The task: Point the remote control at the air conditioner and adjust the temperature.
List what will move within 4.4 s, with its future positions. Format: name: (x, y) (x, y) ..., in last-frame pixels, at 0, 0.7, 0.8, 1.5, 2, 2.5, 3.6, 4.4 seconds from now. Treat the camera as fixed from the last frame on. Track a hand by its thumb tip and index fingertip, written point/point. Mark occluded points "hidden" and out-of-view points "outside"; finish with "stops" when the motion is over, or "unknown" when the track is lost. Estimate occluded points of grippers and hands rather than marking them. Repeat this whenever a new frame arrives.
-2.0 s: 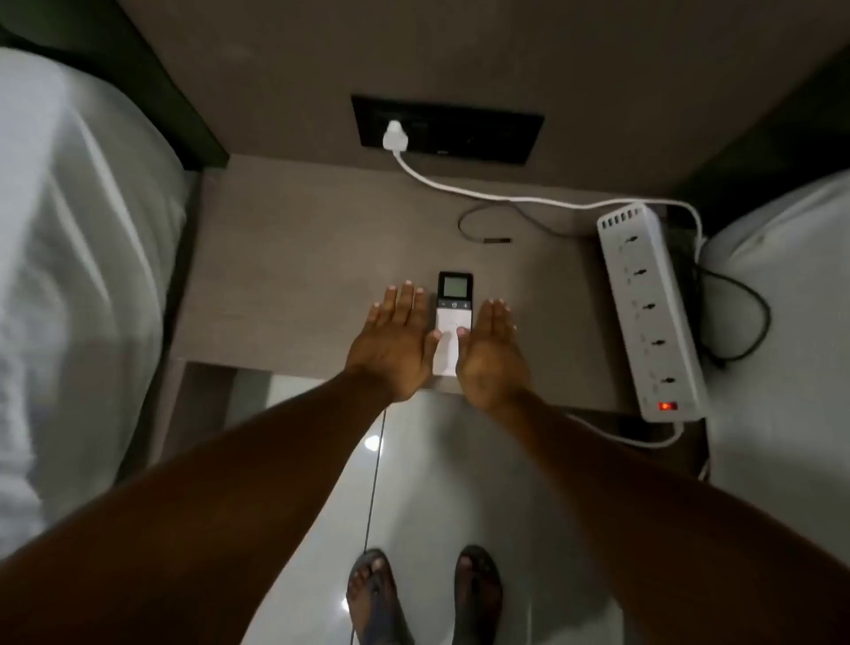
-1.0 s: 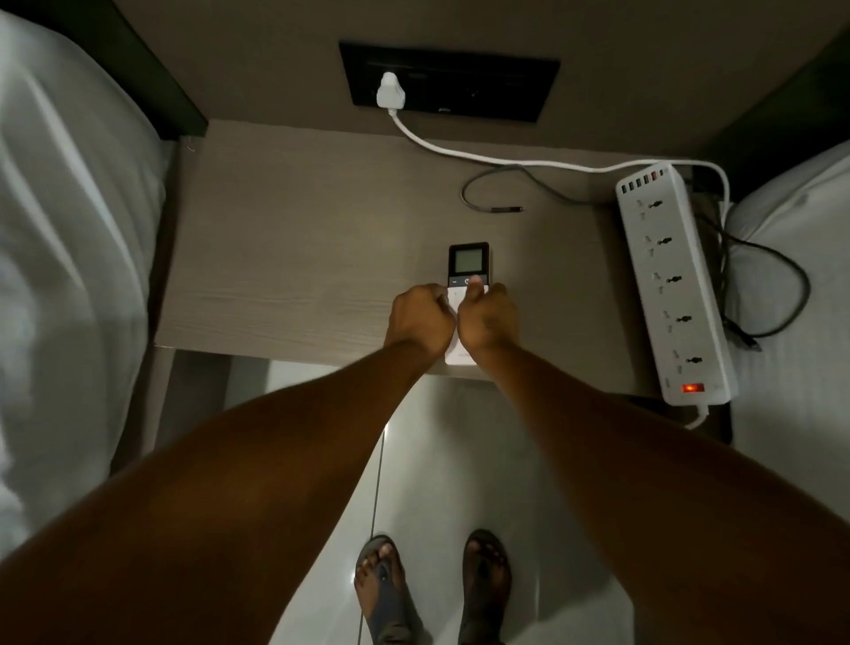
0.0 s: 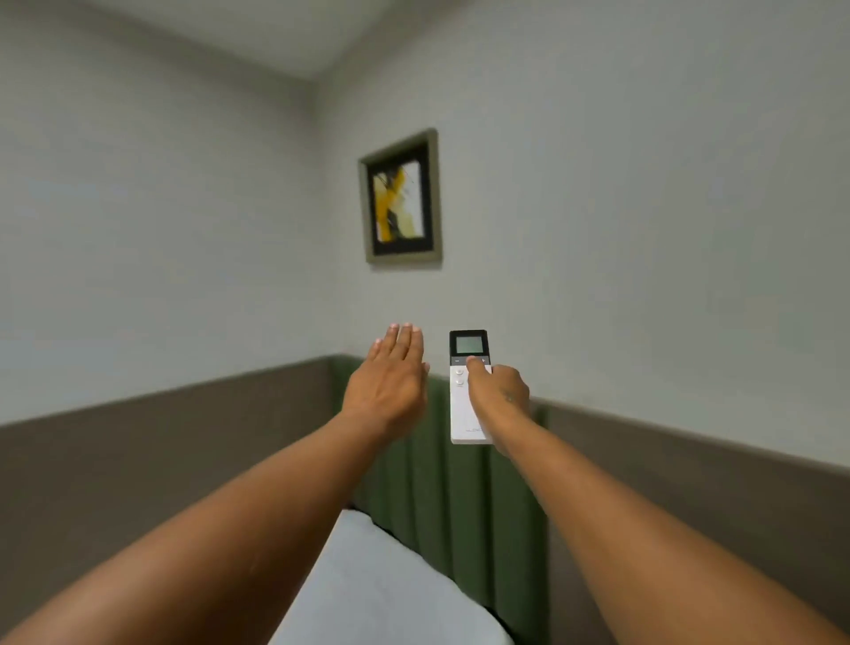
white and black air conditioner remote: (470, 386) outside outside outside outside hidden hidden outside
right hand: (475, 360)/(471, 380) outside outside unknown

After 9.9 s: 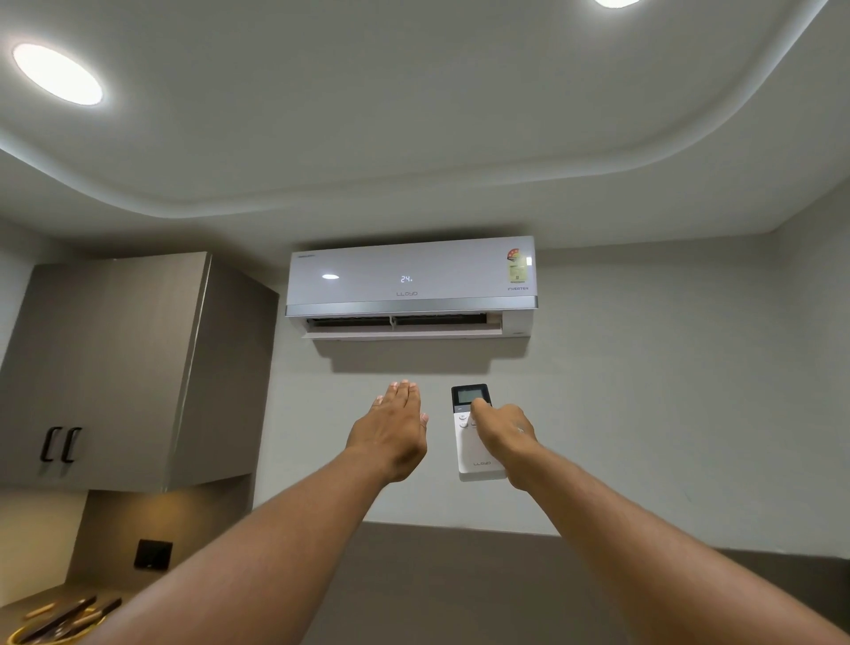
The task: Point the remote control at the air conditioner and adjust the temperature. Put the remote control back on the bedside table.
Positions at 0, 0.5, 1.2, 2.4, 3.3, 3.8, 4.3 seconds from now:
right hand: (479, 413)/(475, 428) (475, 417)/(471, 434) (461, 418)/(478, 429) unknown

